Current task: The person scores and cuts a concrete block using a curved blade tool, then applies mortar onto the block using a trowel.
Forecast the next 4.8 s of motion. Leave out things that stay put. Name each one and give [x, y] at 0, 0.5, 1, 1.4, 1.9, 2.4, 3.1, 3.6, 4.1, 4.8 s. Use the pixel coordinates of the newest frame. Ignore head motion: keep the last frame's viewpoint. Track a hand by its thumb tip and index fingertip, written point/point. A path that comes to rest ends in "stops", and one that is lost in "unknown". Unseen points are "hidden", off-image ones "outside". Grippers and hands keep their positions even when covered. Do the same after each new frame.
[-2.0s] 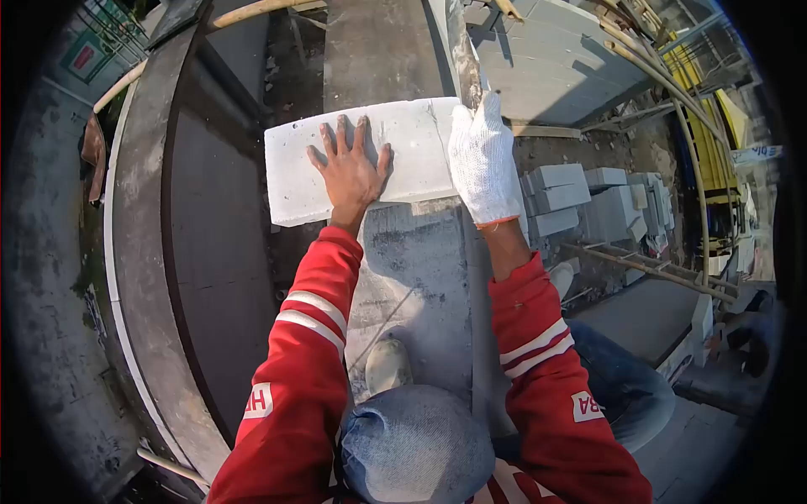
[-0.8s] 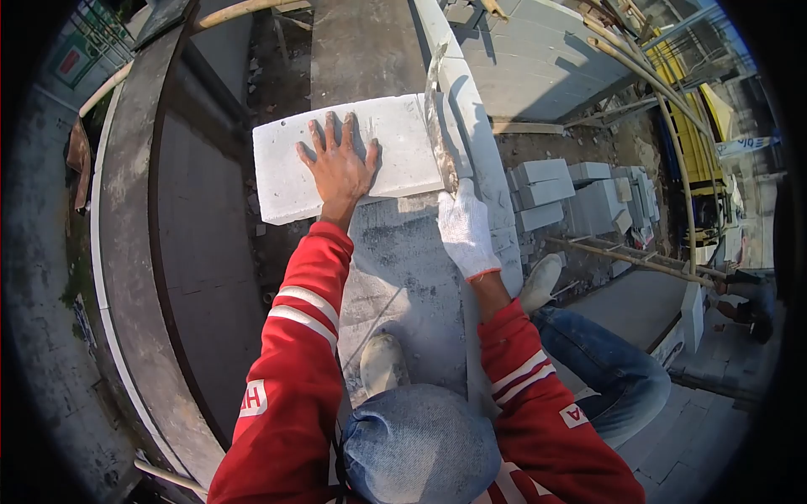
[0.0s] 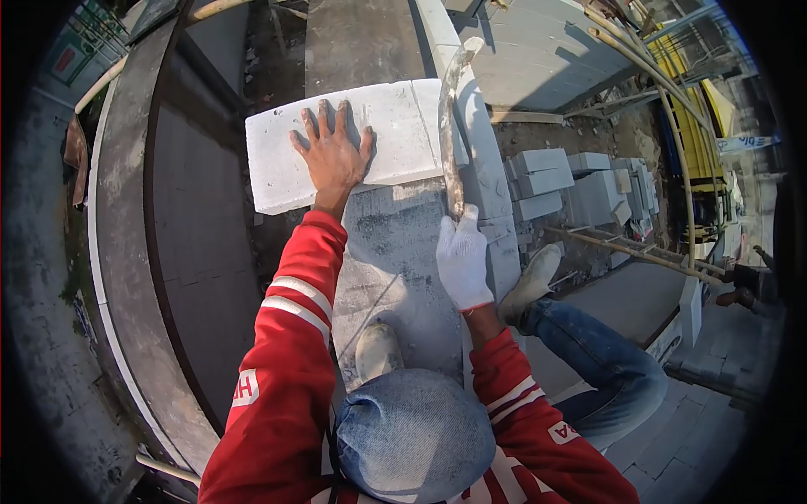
large white concrete block: [353, 141] [353, 142] [352, 141] [350, 140] [348, 139] [350, 139] [357, 140] [364, 142] [356, 153] [365, 128]
curved metal sickle blade: [448, 136] [438, 136] [424, 103] [426, 85] [420, 76] [420, 74] [492, 109] [485, 149] [500, 184] [490, 144]
right hand: [448, 230]/[452, 214] [443, 216]/[454, 201] [446, 177]/[448, 172] [440, 138]/[456, 127] [430, 140]/[444, 137] [429, 146]/[438, 138] [468, 206]/[479, 190] [462, 241]/[472, 236] [481, 253]/[486, 252] [470, 227]/[468, 228]

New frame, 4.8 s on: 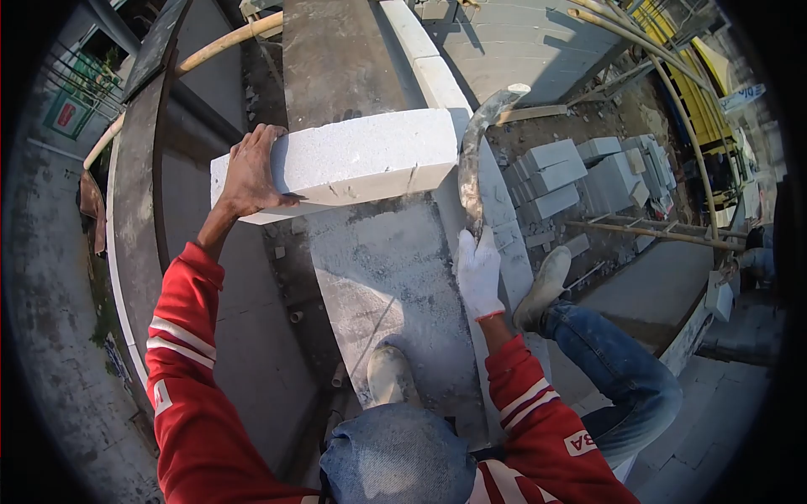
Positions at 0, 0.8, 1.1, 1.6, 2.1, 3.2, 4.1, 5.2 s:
large white concrete block: [338, 161] [319, 166] [323, 166] [322, 166] [323, 166] [325, 166] [323, 166] [336, 169]
curved metal sickle blade: [470, 154] [408, 119] [437, 98] [414, 82] [400, 105] [495, 121] [414, 137] [473, 135]
left hand: [290, 203]/[283, 134] [366, 182]/[329, 119] [369, 182]/[328, 117] [365, 182]/[328, 120] [368, 183]/[328, 117] [353, 189]/[330, 118] [346, 189]/[330, 119] [366, 212]/[360, 190]
right hand: [461, 243]/[461, 244] [437, 229]/[439, 210] [435, 225]/[443, 208] [431, 199]/[441, 174] [427, 199]/[434, 192] [489, 226]/[485, 226] [427, 231]/[434, 224] [451, 205]/[452, 210]

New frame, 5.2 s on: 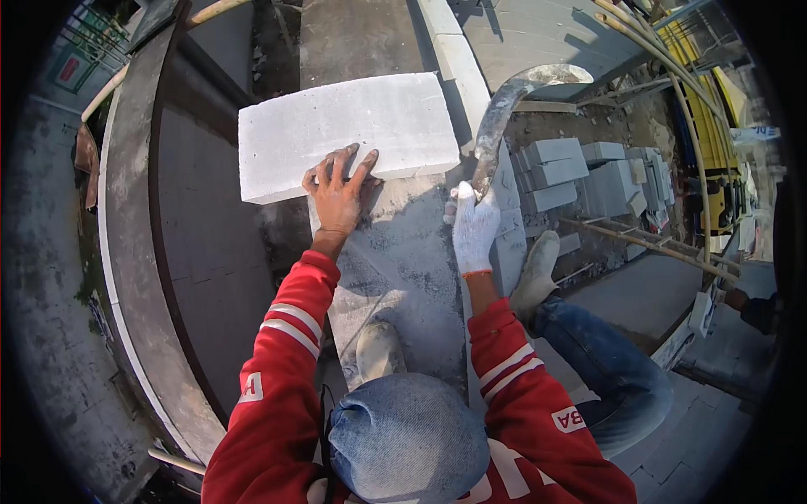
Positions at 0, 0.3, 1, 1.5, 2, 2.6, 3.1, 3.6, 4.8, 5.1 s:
curved metal sickle blade: [496, 116] [454, 100] [491, 75] [484, 50] [457, 35] [408, 85] [406, 75] [401, 64] [420, 76] [419, 129]
left hand: [375, 180]/[372, 156] [367, 136]/[343, 104] [367, 136]/[344, 108] unknown
right hand: [464, 183]/[464, 189] [445, 216]/[452, 209] [433, 210]/[450, 199] [432, 197]/[447, 174] [432, 143]/[450, 131] [413, 152]/[430, 148] [406, 147]/[416, 147] [412, 119]/[422, 122] [423, 168]/[433, 173] [423, 210]/[432, 218]

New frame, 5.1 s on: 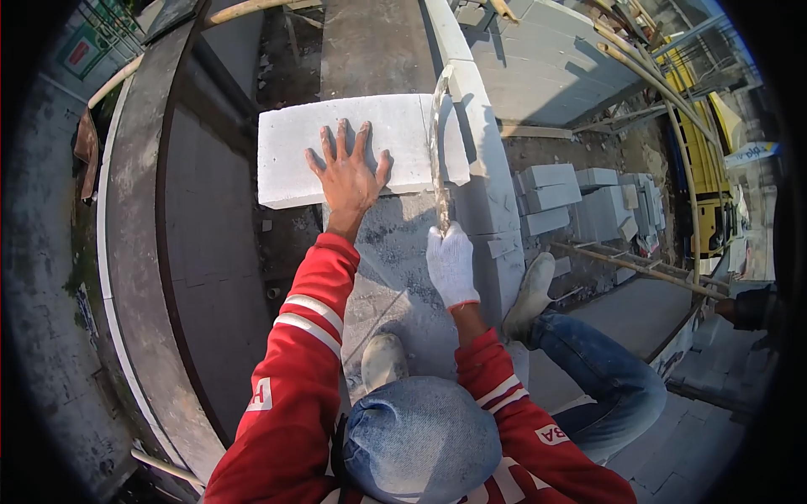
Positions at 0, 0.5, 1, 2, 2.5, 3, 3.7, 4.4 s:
curved metal sickle blade: [436, 151] [483, 155] [465, 213] [614, 48] [585, 37] [607, 28] [736, 72] [679, 46]
left hand: [385, 156]/[366, 125] [347, 106]/[320, 102] [320, 148]/[314, 140] [387, 172]/[367, 98] [383, 169]/[366, 100] stops
right hand: [436, 227]/[443, 235] [467, 250]/[469, 247] [445, 276]/[447, 281] [539, 170]/[573, 124] [522, 167]/[541, 121] [525, 156]/[551, 127] [592, 126]/[605, 117] [624, 122]/[598, 134]

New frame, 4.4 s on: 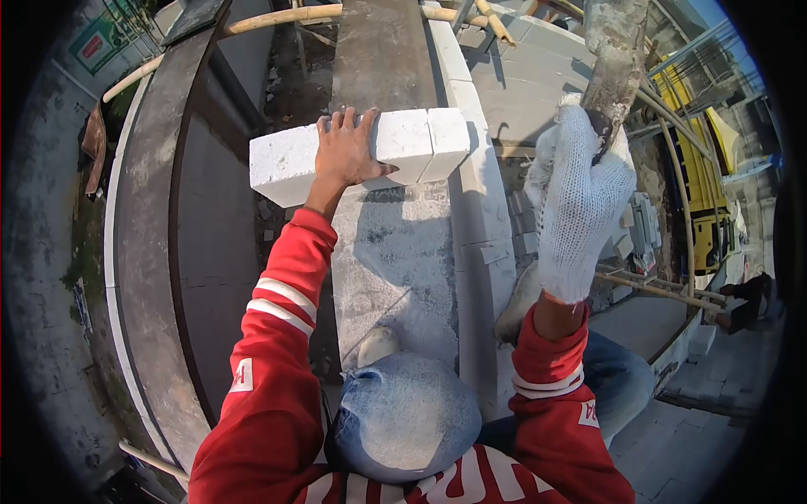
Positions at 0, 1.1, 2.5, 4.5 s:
large white concrete block: [361, 152] [364, 177] stops
curved metal sickle blade: [615, 50] [503, 127] [431, 160] [496, 93]
left hand: [386, 171]/[372, 109] [373, 209]/[383, 141] [362, 182]/[340, 156] [361, 182]/[342, 154]
right hand: [571, 115]/[554, 128] [482, 211]/[482, 218] [432, 234]/[435, 234] [490, 173]/[492, 176]

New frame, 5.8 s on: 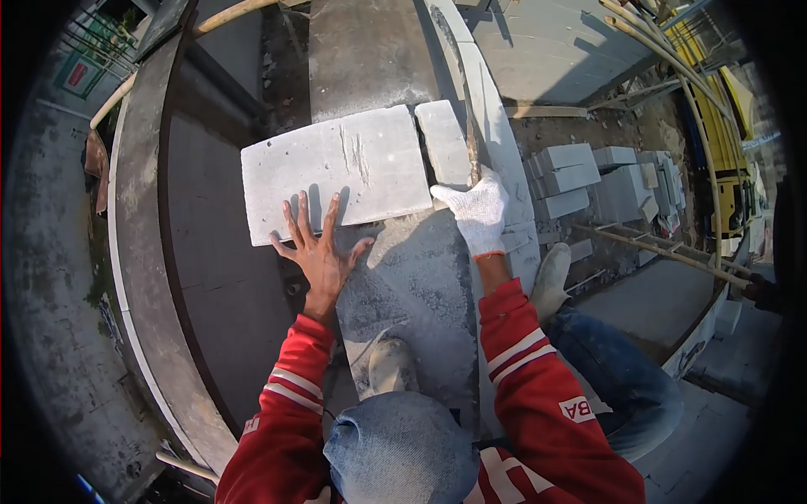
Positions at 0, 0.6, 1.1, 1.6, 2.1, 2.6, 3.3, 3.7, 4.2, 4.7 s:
large white concrete block: [335, 171] [346, 136] stops
curved metal sickle blade: [468, 107] [563, 146] [460, 163] [516, 185] [517, 177] [425, 205] [464, 162] [460, 170] [445, 183] [465, 215]
small white concrete block piece: [444, 144] [483, 202] [382, 255] [404, 227] [409, 227] [410, 228] [407, 227] [404, 227] [402, 227] [412, 290]
left hand: [369, 242]/[338, 199] [381, 183]/[361, 147] [318, 269]/[348, 170] [426, 260]/[391, 210] [422, 227]/[402, 199] [408, 226]/[395, 199] [401, 228]/[391, 201] [401, 226]/[393, 203] [401, 224]/[389, 195] [398, 315]/[374, 274]
right hand: [437, 194]/[469, 183] [520, 231]/[527, 225] [447, 279]/[459, 270] [489, 262]/[495, 268] [473, 277]/[483, 270] [439, 276]/[452, 269] [447, 266]/[463, 260] [441, 267]/[459, 259] [429, 268]/[445, 264] [453, 277]/[453, 275]

